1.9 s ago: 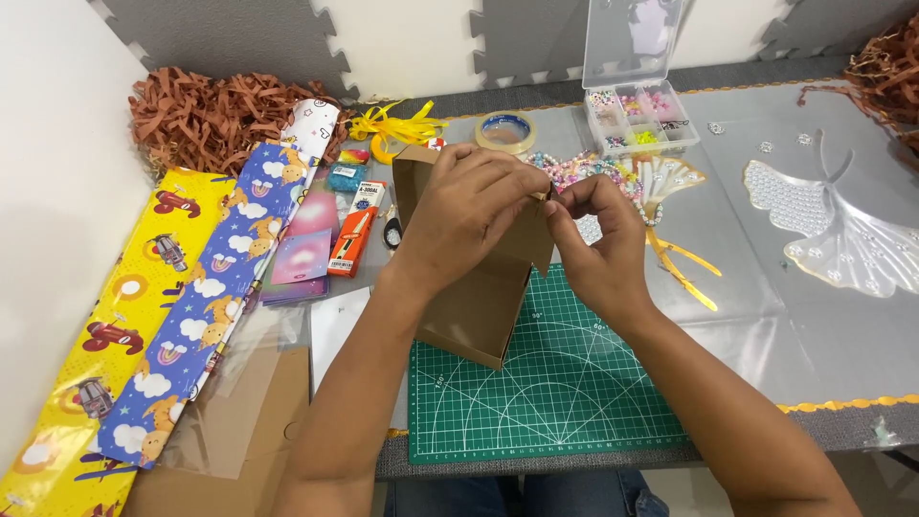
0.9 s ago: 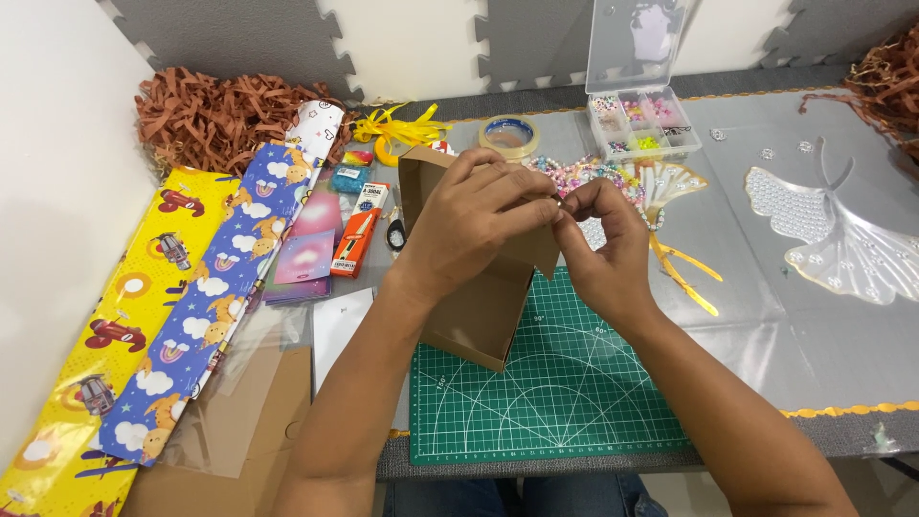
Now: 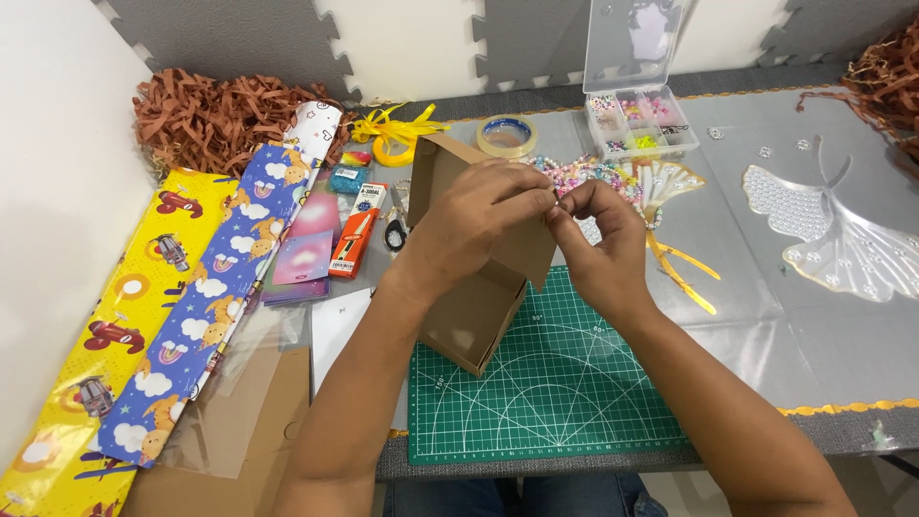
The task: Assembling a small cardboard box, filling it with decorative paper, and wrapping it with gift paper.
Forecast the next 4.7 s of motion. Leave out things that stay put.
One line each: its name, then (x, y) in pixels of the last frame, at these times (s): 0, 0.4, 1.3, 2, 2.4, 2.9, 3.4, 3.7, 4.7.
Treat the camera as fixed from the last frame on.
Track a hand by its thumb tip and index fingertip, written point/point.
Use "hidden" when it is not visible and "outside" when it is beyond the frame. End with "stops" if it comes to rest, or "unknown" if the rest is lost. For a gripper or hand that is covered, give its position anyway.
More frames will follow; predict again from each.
small brown cardboard box: (484, 273) (483, 269) (479, 275) (478, 249) (479, 250) (489, 246) (493, 245) (491, 241) (497, 284)
left hand: (533, 197)/(558, 197) (521, 195)/(552, 185) (533, 197)/(548, 187) (352, 179)/(402, 158) (390, 198)/(417, 182) (416, 212)/(428, 188) (445, 239)/(430, 194) (426, 224)/(430, 196) (391, 210)/(391, 212)
right hand: (553, 209)/(557, 216) (544, 215)/(544, 213) (528, 219)/(555, 179) (537, 225)/(545, 150) (552, 244)/(538, 223) (547, 237)/(539, 206) (543, 233)/(537, 188) (548, 224)/(545, 181) (567, 206)/(584, 183)

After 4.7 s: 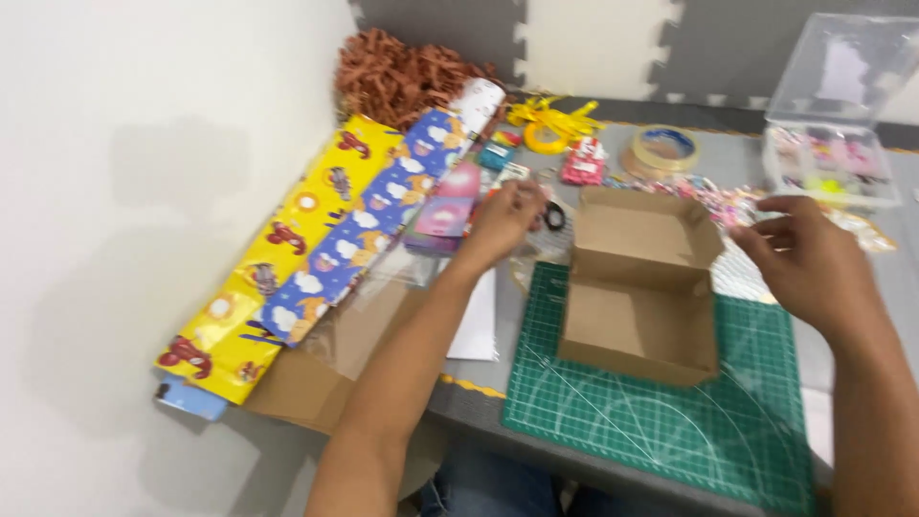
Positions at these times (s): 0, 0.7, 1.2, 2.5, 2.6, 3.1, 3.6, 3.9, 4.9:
bunch of rust-brown shredded paper: (405, 75) (405, 75) (424, 75) outside outside outside outside outside (852, 31)
left hand: (543, 192)/(539, 195) (549, 210)/(556, 222) (503, 219)/(502, 224) (440, 85)/(424, 80) (419, 108)/(431, 93) (407, 104)/(403, 102) (572, 40)/(561, 87) (538, 77)/(535, 79) (497, 161)/(502, 176)
right hand: (736, 230)/(760, 212) (432, 112)/(447, 112) (401, 84)/(390, 53) outside outside outside outside outside (918, 23)/outside

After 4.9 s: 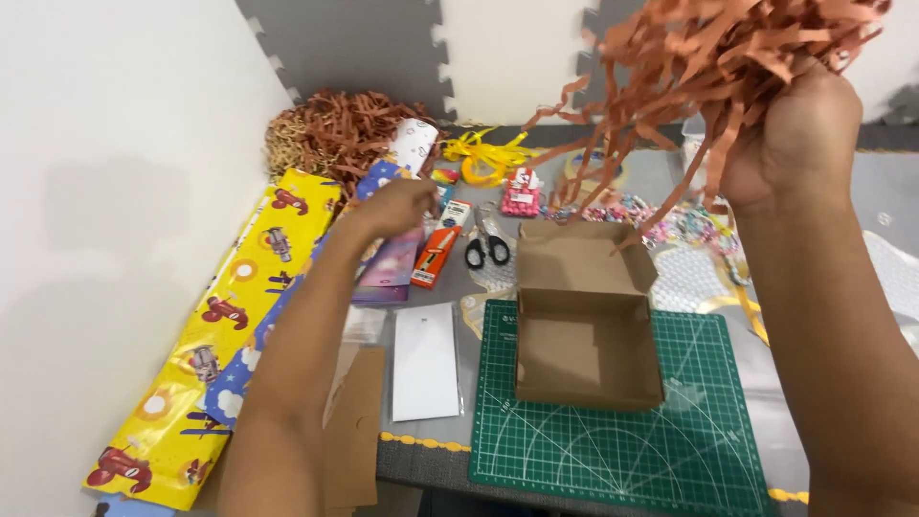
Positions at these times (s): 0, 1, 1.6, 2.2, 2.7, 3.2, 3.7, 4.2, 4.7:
bunch of rust-brown shredded paper: (718, 60) (610, 159) (602, 264) (580, 315) (575, 306) (583, 341) (584, 345) (591, 343) (604, 348)
left hand: (424, 200)/(432, 213) (583, 300)/(586, 176) (588, 381)/(576, 393) (578, 394)/(588, 244) (547, 292)/(555, 281) (536, 287)/(550, 276) (555, 345)/(555, 316) (556, 283)/(564, 278) (569, 349)/(583, 335)
right hand: (768, 53)/(754, 2) (609, 132)/(595, 138) (612, 227)/(614, 196) (594, 324)/(590, 290) (597, 314)/(594, 295) (660, 305)/(605, 287) (635, 362)/(622, 369) (659, 293)/(623, 275) (665, 383)/(631, 333)

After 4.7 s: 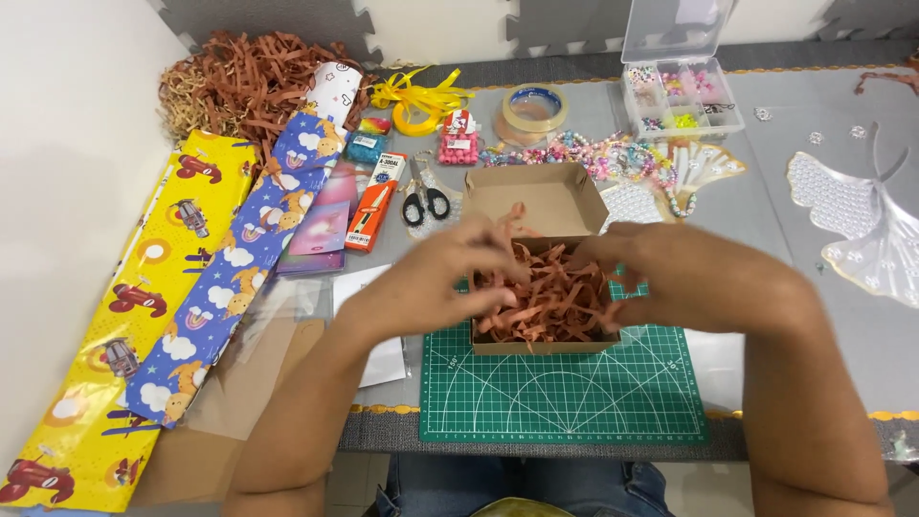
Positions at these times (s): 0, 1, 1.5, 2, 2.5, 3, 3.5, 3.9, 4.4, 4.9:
small brown cardboard box: (540, 258) (540, 258) (540, 258) (540, 258) (538, 258) (539, 270) (556, 270) (556, 274) (551, 272) (532, 249)
bunch of rust-brown shredded paper: (549, 294) (541, 290) (539, 298) (530, 292) (520, 293) (527, 311) (547, 322) (563, 316) (550, 316) (515, 292)
left hand: (511, 299)/(526, 284) (486, 219)/(493, 220) (521, 272)/(521, 269) (500, 301)/(483, 291) (494, 253)/(504, 236) (451, 246)/(445, 238) (473, 316)/(477, 301) (513, 285)/(553, 285) (528, 332)/(496, 335) (489, 256)/(493, 244)
right hand: (609, 323)/(576, 276) (591, 239)/(582, 237) (574, 279)/(567, 273) (581, 306)/(582, 307) (571, 310)/(568, 309) (513, 249)/(510, 241) (545, 303)/(528, 316) (625, 300)/(620, 315) (552, 325)/(560, 336) (551, 297)/(559, 284)

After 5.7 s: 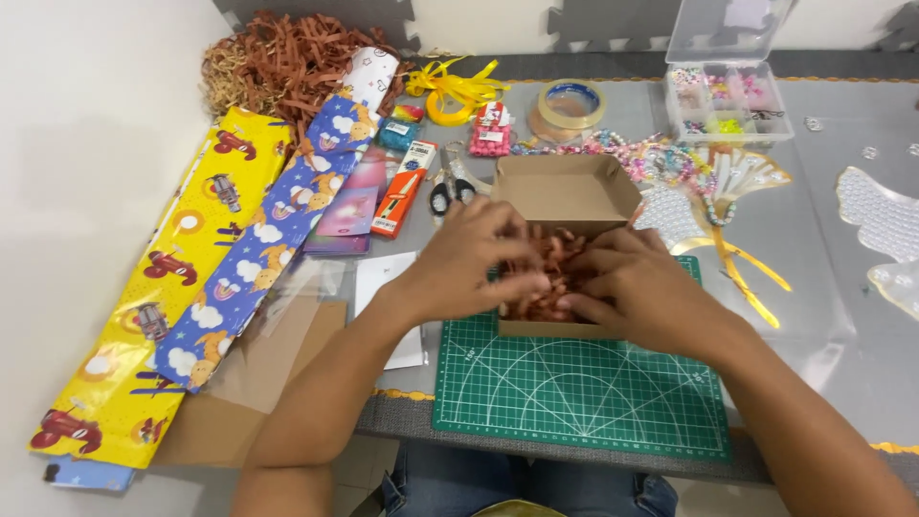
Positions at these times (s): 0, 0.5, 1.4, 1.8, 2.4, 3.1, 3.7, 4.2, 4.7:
small brown cardboard box: (564, 244) (568, 246) (566, 247) (566, 248) (585, 255) stops
bunch of rust-brown shredded paper: (553, 277) (542, 283) (544, 284) (547, 289) (625, 308) stops
packaged bead charm on pink card with white back: (388, 307) (388, 307) (374, 310) (372, 307) (514, 290) (564, 266) (562, 271) (573, 265) (596, 247)
left hand: (543, 285)/(526, 272) (514, 260)/(508, 254) (404, 293)/(390, 302) (387, 295)/(397, 268) (502, 257)/(512, 240) (527, 210)/(551, 199) (550, 223)/(566, 204) (550, 224)/(568, 208) (544, 199)/(553, 179)
right hand: (565, 304)/(587, 306) (578, 283)/(576, 286) (581, 258)/(590, 255) (553, 276)/(552, 258) (577, 243)/(569, 241) (620, 222)/(612, 223) (624, 238)/(597, 234) (615, 238)/(624, 205) (634, 202)/(635, 166)

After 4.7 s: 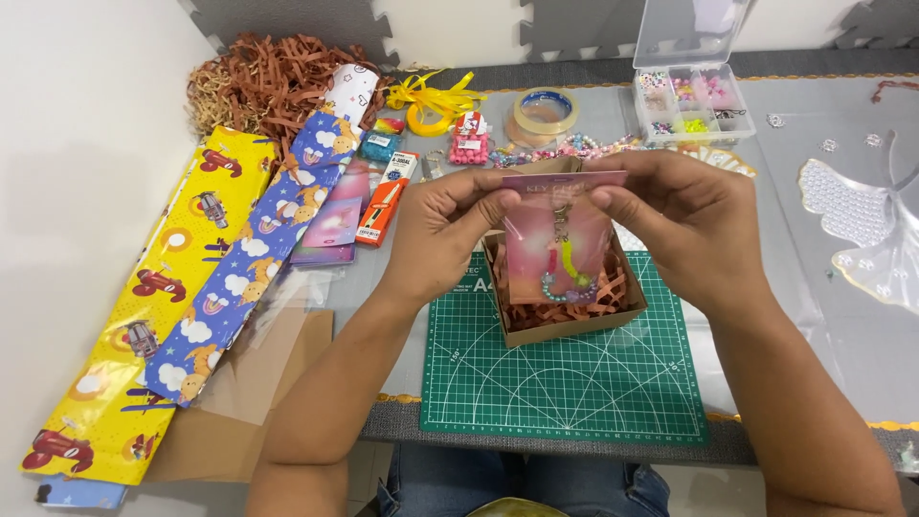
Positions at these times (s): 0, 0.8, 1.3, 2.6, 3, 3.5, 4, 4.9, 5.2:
small brown cardboard box: (560, 256) (560, 256) (546, 246) (573, 259) (571, 264) (567, 261) (550, 246) stops
packaged bead charm on pink card with white back: (557, 240) (550, 207) (529, 245) (569, 294) (566, 298) (566, 295) (551, 268) stops
left hand: (512, 199)/(521, 180) (553, 353)/(538, 322) (516, 317)/(511, 324) (516, 332)/(514, 330) (509, 276)/(497, 258) (508, 269)/(491, 280) (491, 262)/(481, 266) (501, 264)/(496, 249) (516, 260)/(512, 240)
right hand: (595, 198)/(594, 164) (583, 175)/(573, 173) (556, 250)/(541, 244) (531, 258)/(534, 244) (516, 272)/(525, 256) (597, 278)/(601, 254) (613, 285)/(609, 253) (616, 214)/(618, 196) (611, 207)/(615, 197)

